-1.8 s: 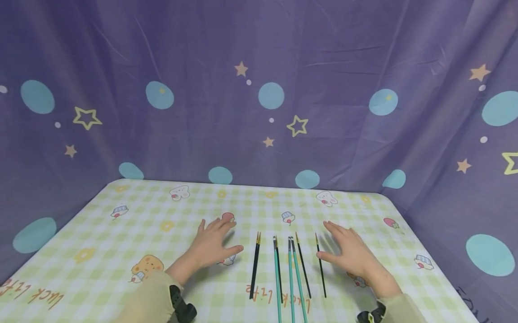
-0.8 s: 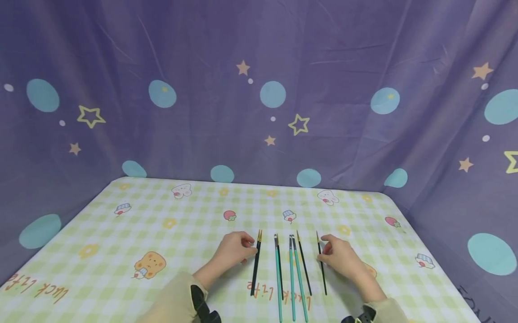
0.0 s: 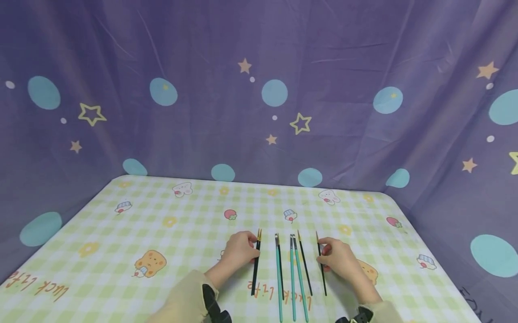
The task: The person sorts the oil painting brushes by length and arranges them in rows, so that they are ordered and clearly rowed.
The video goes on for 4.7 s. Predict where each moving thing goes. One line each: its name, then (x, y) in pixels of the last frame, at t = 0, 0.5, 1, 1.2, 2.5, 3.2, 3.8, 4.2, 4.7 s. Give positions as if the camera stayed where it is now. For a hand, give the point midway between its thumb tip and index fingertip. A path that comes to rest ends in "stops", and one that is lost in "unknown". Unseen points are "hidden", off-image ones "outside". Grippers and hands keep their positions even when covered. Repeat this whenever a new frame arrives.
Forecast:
thin black paintbrush: (256, 261) (255, 261) (255, 258) (254, 258) (225, 229) (214, 221) (210, 214) stops
left hand: (252, 247) (252, 245) (253, 245) (253, 244) (225, 215) (213, 205) (207, 201) stops

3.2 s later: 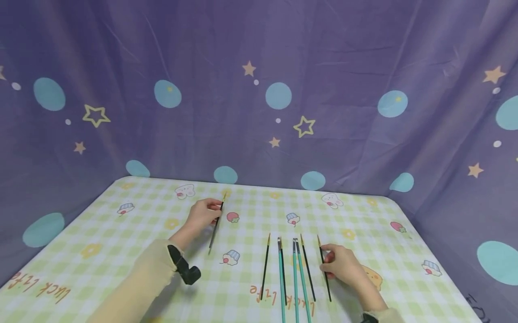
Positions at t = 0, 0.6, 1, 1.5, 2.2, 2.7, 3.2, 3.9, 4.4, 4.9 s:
thin black paintbrush: (217, 223) (212, 216) stops
left hand: (215, 207) (209, 203) (208, 201) (210, 203) (211, 204) (209, 205) (213, 211) (233, 231) (252, 250) (263, 260)

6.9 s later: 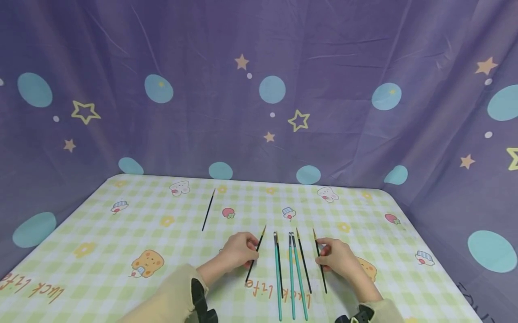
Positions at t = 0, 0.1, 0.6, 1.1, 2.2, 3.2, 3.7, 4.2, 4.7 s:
thin black paintbrush: (256, 253) (255, 253) (246, 239) (233, 223) (215, 208) stops
left hand: (252, 250) (251, 249) (242, 235) (229, 219) (209, 205) (209, 206) (213, 205) (230, 218) (250, 236)

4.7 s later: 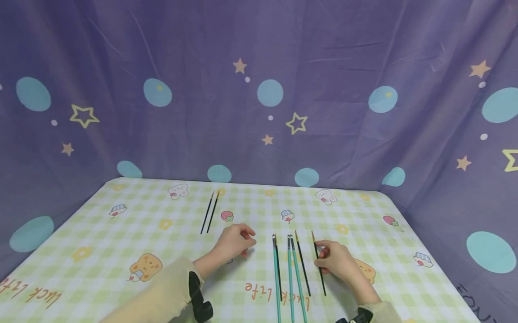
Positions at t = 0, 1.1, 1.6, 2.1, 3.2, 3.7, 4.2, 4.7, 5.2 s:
long teal paintbrush: (277, 278) (276, 278) (273, 276) (269, 270) (242, 268) (222, 269) (203, 272) (191, 279) (185, 282)
left hand: (249, 238) (270, 259) (268, 258) (266, 256) (243, 251) (222, 250) (204, 252) (192, 259) (186, 265)

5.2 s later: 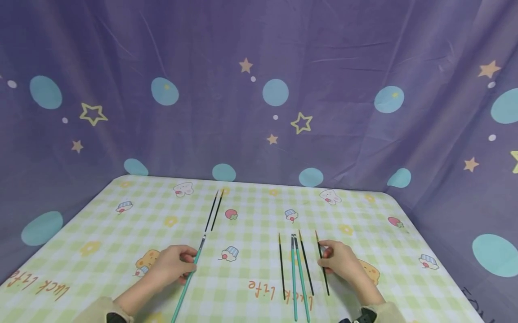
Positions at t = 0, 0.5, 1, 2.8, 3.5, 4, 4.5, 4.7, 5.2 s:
thin black paintbrush: (282, 266) (282, 266) (282, 266) (282, 266) (280, 265) (278, 264) (276, 262) (275, 262) (265, 254)
left hand: (191, 261) (191, 262) (191, 261) (277, 260) (275, 260) (274, 259) (274, 258) (272, 257) (263, 247)

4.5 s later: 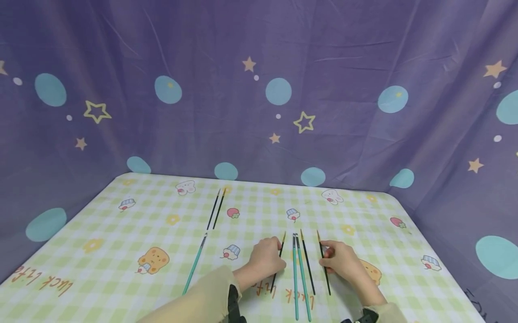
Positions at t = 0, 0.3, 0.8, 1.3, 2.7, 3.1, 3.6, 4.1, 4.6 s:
thin black paintbrush: (278, 261) (276, 262) (267, 253) (248, 233) (227, 209) stops
left hand: (275, 257) (274, 256) (265, 246) (246, 226) (223, 204) (227, 206) (227, 207) (231, 207) (251, 225)

